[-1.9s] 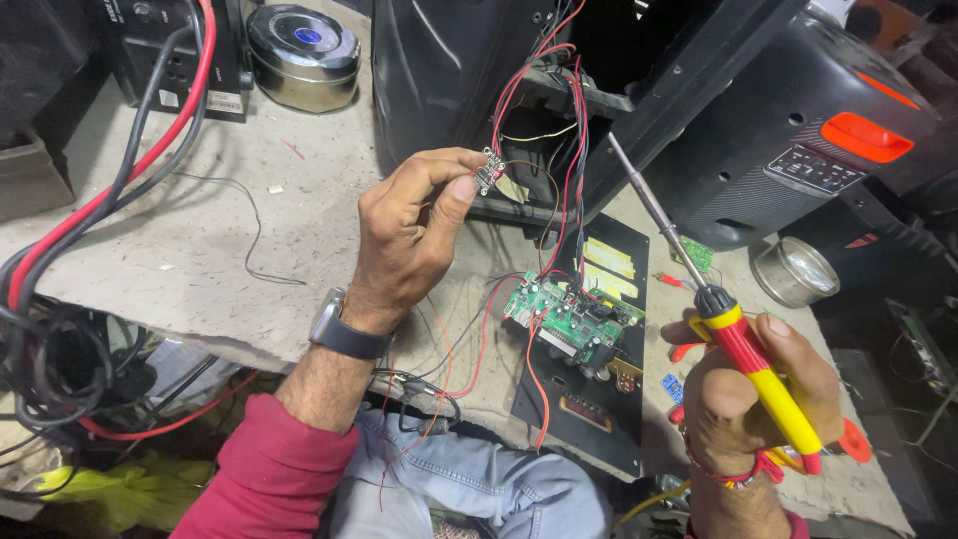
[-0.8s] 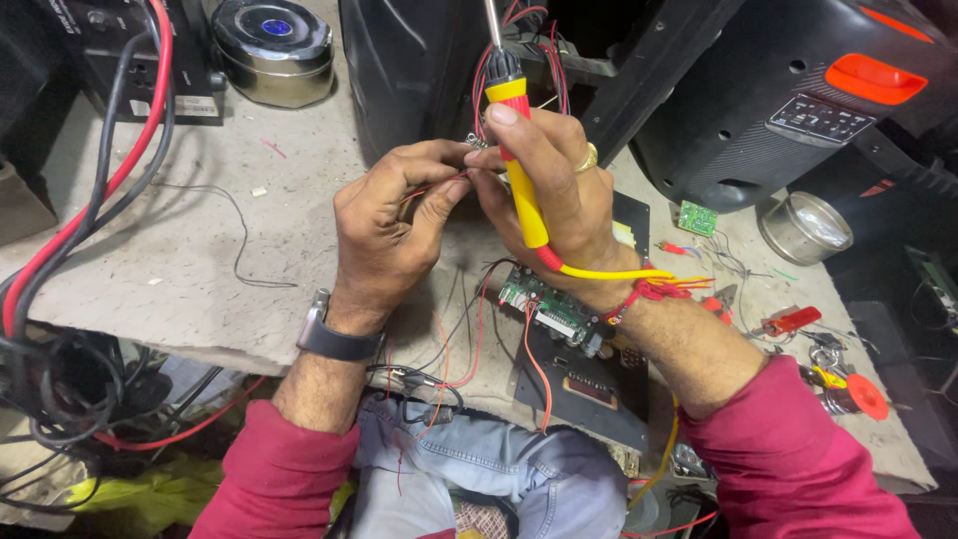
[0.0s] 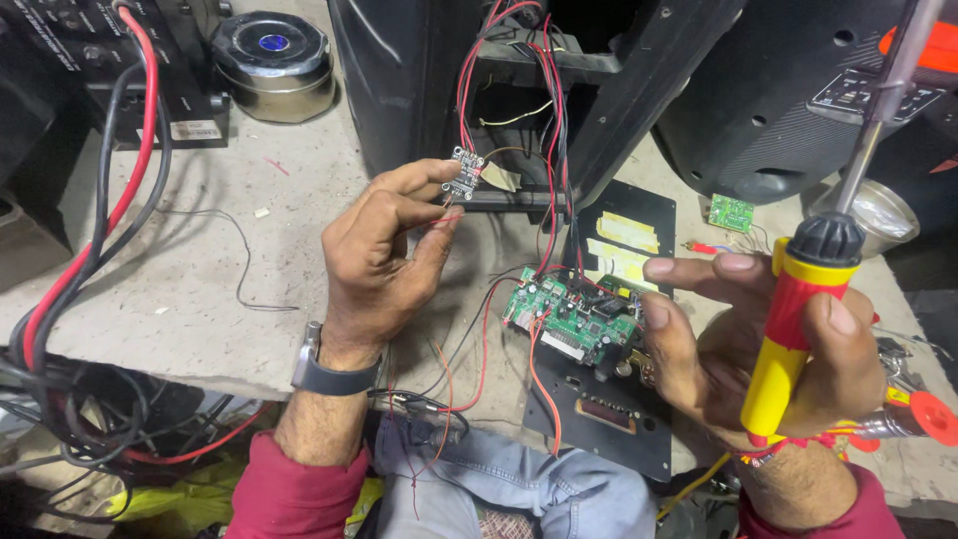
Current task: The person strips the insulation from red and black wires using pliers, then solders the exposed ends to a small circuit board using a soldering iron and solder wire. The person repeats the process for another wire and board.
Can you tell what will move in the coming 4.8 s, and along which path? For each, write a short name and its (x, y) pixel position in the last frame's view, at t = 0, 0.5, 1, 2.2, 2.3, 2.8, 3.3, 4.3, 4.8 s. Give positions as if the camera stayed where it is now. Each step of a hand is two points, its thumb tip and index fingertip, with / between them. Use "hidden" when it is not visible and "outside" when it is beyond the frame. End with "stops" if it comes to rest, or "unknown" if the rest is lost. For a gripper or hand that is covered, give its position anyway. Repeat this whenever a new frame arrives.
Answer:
red and yellow soldering iron: (805, 299) (814, 305) (749, 313) (648, 313) (640, 321) (631, 327) (662, 326) (730, 321) (698, 271)
right hand: (660, 311)/(823, 299) (679, 321)/(819, 326) (724, 336)/(775, 299) (636, 321)/(661, 285) (626, 324)/(651, 291) (622, 328)/(640, 302) (651, 324)/(682, 299) (708, 343)/(756, 300) (634, 304)/(686, 253)

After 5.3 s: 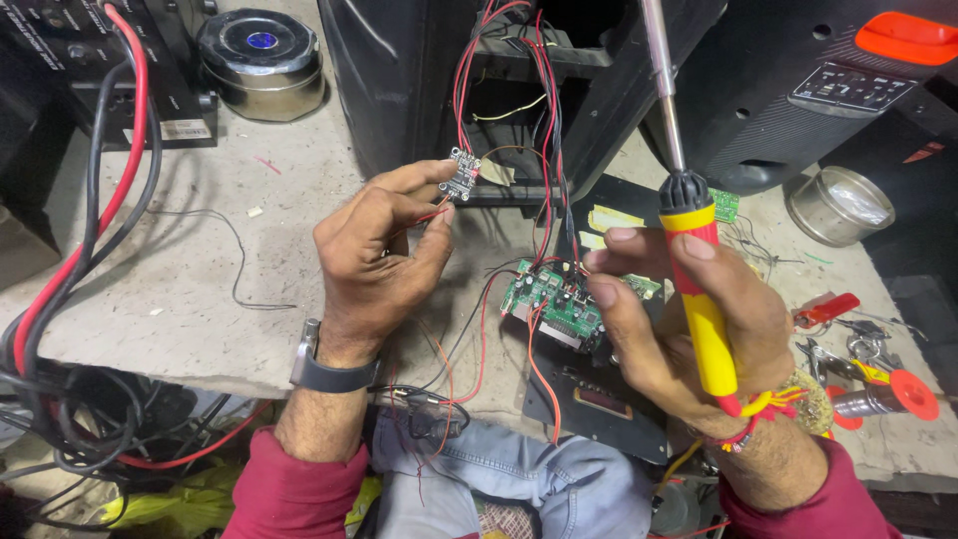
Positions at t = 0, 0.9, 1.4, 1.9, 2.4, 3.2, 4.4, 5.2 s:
red and yellow soldering iron: (692, 252) (520, 173) (669, 198) (823, 292) (869, 321) (896, 327) (850, 338) (636, 303)
small black circuit board: (460, 174) (474, 175) (456, 164) (453, 169) (454, 168) (450, 173) (444, 162) (449, 163)
bunch of thin red, orange and dark wires: (427, 217) (443, 220) (430, 202) (408, 217) (405, 214) (418, 216) (396, 208) (402, 209)
left hand: (450, 208)/(431, 210) (474, 231)/(460, 220) (453, 209)/(452, 197) (439, 206)/(440, 201) (439, 200)/(440, 197) (441, 210)/(440, 207) (426, 191)/(421, 198) (432, 196)/(427, 201)
right hand: (605, 294)/(685, 230) (491, 217)/(497, 193) (566, 238)/(652, 209) (668, 315)/(822, 301) (720, 329)/(872, 318) (743, 342)/(892, 327) (831, 335)/(833, 296) (641, 322)/(652, 288)

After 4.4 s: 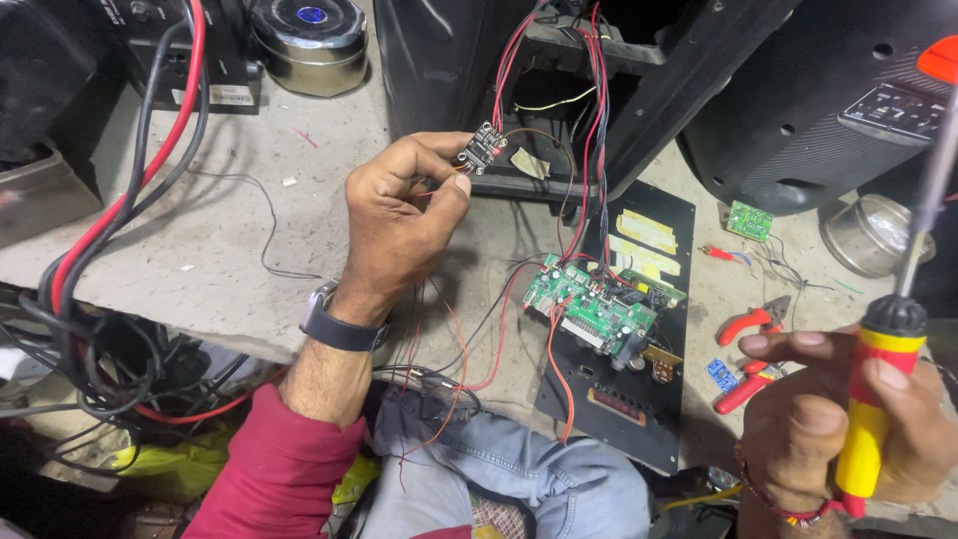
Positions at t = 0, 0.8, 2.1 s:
red and yellow soldering iron: (883, 367) (661, 309) (647, 310)
right hand: (864, 361)/(868, 322) (665, 329)/(679, 296) (644, 324)/(662, 288)

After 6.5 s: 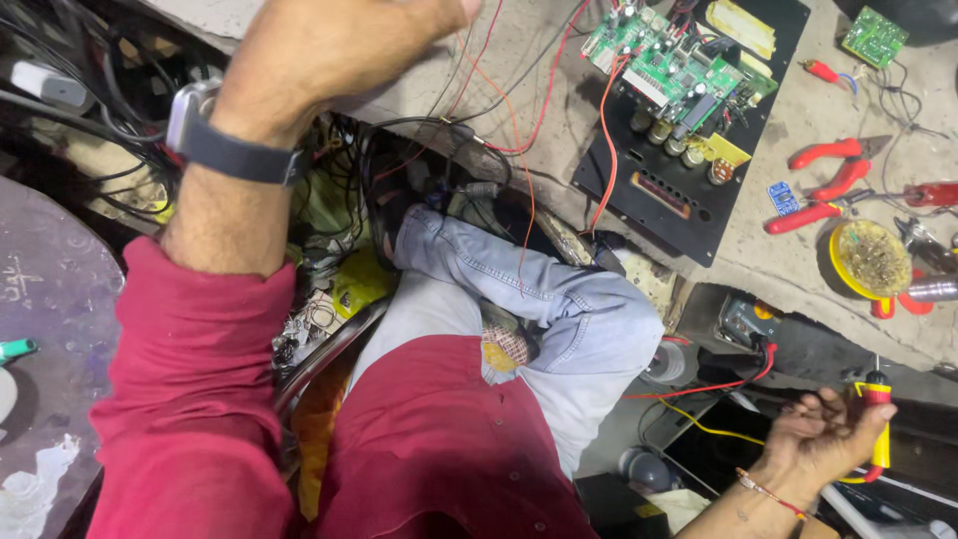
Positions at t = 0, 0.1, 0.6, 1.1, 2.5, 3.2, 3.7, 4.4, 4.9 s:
bunch of thin red, orange and dark wires: (486, 82) (488, 72) (410, 79) (576, 190) (516, 219) (548, 287) (538, 261) (528, 248) (522, 253)
left hand: (462, 22)/(436, 38) (495, 25)/(467, 39) outside/(432, 19) (576, 265)/(593, 145) (502, 228)/(521, 262) (570, 334)/(561, 277) (577, 355)/(639, 319) (584, 338)/(605, 318) (573, 338)/(600, 318)
right hand: (900, 412)/(848, 391) (877, 405)/(820, 382) (838, 404)/(806, 388) (690, 428)/(696, 349) (507, 396)/(545, 322) (579, 347)/(583, 336) (605, 362)/(633, 343) (614, 338)/(629, 334) (602, 346)/(611, 339)

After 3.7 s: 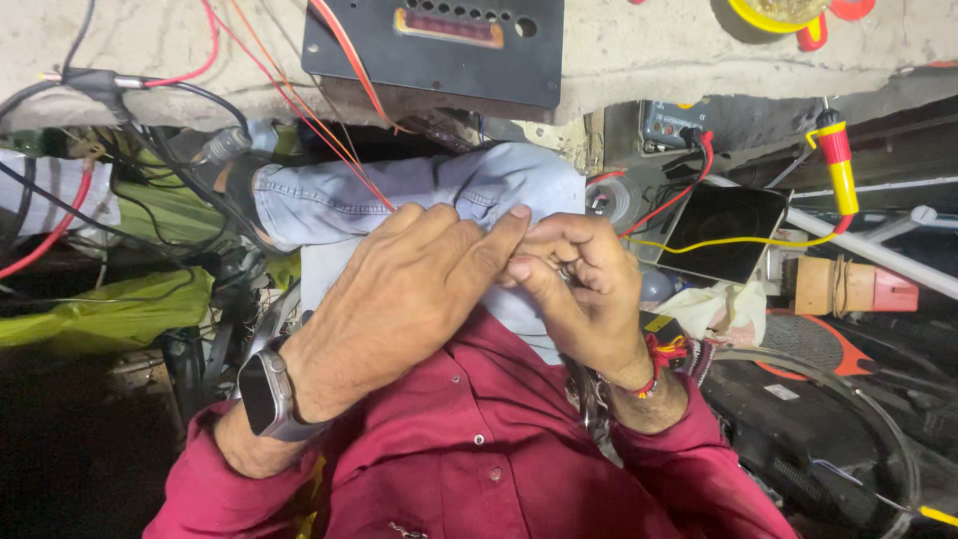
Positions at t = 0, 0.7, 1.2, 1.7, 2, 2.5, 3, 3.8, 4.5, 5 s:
bunch of thin red, orange and dark wires: (374, 192) (344, 187) (341, 197) (362, 201) (294, 317) (300, 254) (342, 218) (331, 191) (347, 199) (351, 203)
wire stripping pliers with red and yellow handles: outside outside outside outside outside outside outside (695, 115) (556, 276) (520, 269)
left hand: (472, 281)/(516, 208) (467, 261)/(475, 229) (459, 263)/(471, 230) (490, 274)/(495, 249) (481, 403)/(477, 416) (430, 311)/(419, 295) (458, 271)/(453, 261) (451, 217)/(445, 201) (473, 230)/(467, 218) (471, 246)/(471, 226)
right hand: (518, 262)/(538, 227) (509, 236)/(522, 224) (502, 251)/(508, 237) (528, 254)/(530, 229) (581, 223)/(567, 205) (768, 135)/(791, 112) outside unknown

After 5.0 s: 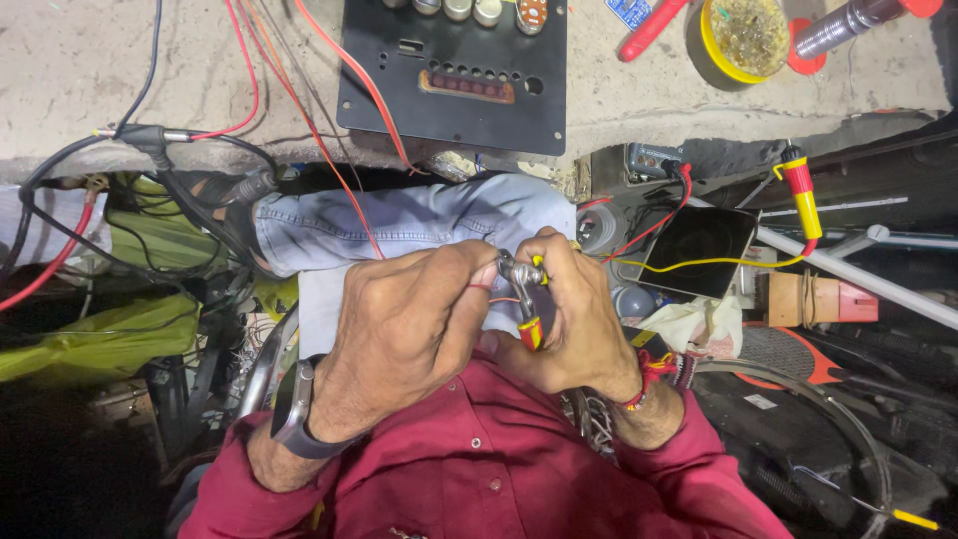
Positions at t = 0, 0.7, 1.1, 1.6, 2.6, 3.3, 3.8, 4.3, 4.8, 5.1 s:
bunch of thin red, orange and dark wires: (371, 240) (383, 244) (325, 268) (370, 215) (384, 217) (379, 221) (385, 196) (380, 189) (379, 197) (379, 203)
wire stripping pliers with red and yellow handles: (525, 296) (540, 310) (930, 309) (668, 285) (547, 290) (549, 290) (722, 270) (573, 267) (568, 279) (563, 276)
left hand: (482, 277)/(483, 259) (481, 299)/(493, 278) (469, 285)/(467, 261) (495, 244)/(489, 212) (510, 247)/(509, 230) (515, 261)/(513, 248) (488, 236)/(479, 216) (489, 229)/(464, 181) (498, 220)/(475, 179) (495, 227)/(475, 194)
right hand: (483, 342)/(519, 265) (522, 362)/(528, 313) (882, 261)/(821, 238) (715, 315)/(611, 250) (496, 325)/(542, 256) (508, 315)/(543, 287) (702, 307)/(673, 261) (540, 298)/(545, 218) (522, 323)/(543, 220) (528, 327)/(545, 232)

